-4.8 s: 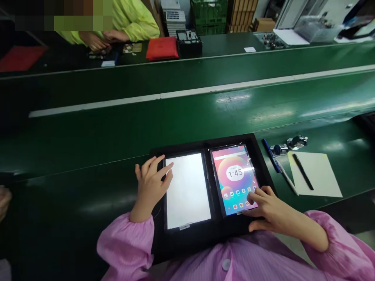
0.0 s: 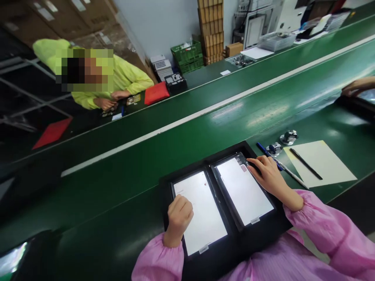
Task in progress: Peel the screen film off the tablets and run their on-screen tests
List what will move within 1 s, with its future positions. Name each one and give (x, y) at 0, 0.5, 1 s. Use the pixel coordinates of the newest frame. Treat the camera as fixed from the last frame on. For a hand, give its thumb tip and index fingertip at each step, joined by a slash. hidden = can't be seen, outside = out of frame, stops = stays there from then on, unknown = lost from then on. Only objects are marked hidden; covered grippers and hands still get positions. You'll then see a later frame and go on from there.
left hand: (184, 199)/(187, 221) (185, 207)/(184, 224) (175, 195)/(173, 212)
right hand: (248, 166)/(244, 160) (246, 162)/(241, 161) (240, 164)/(237, 167)

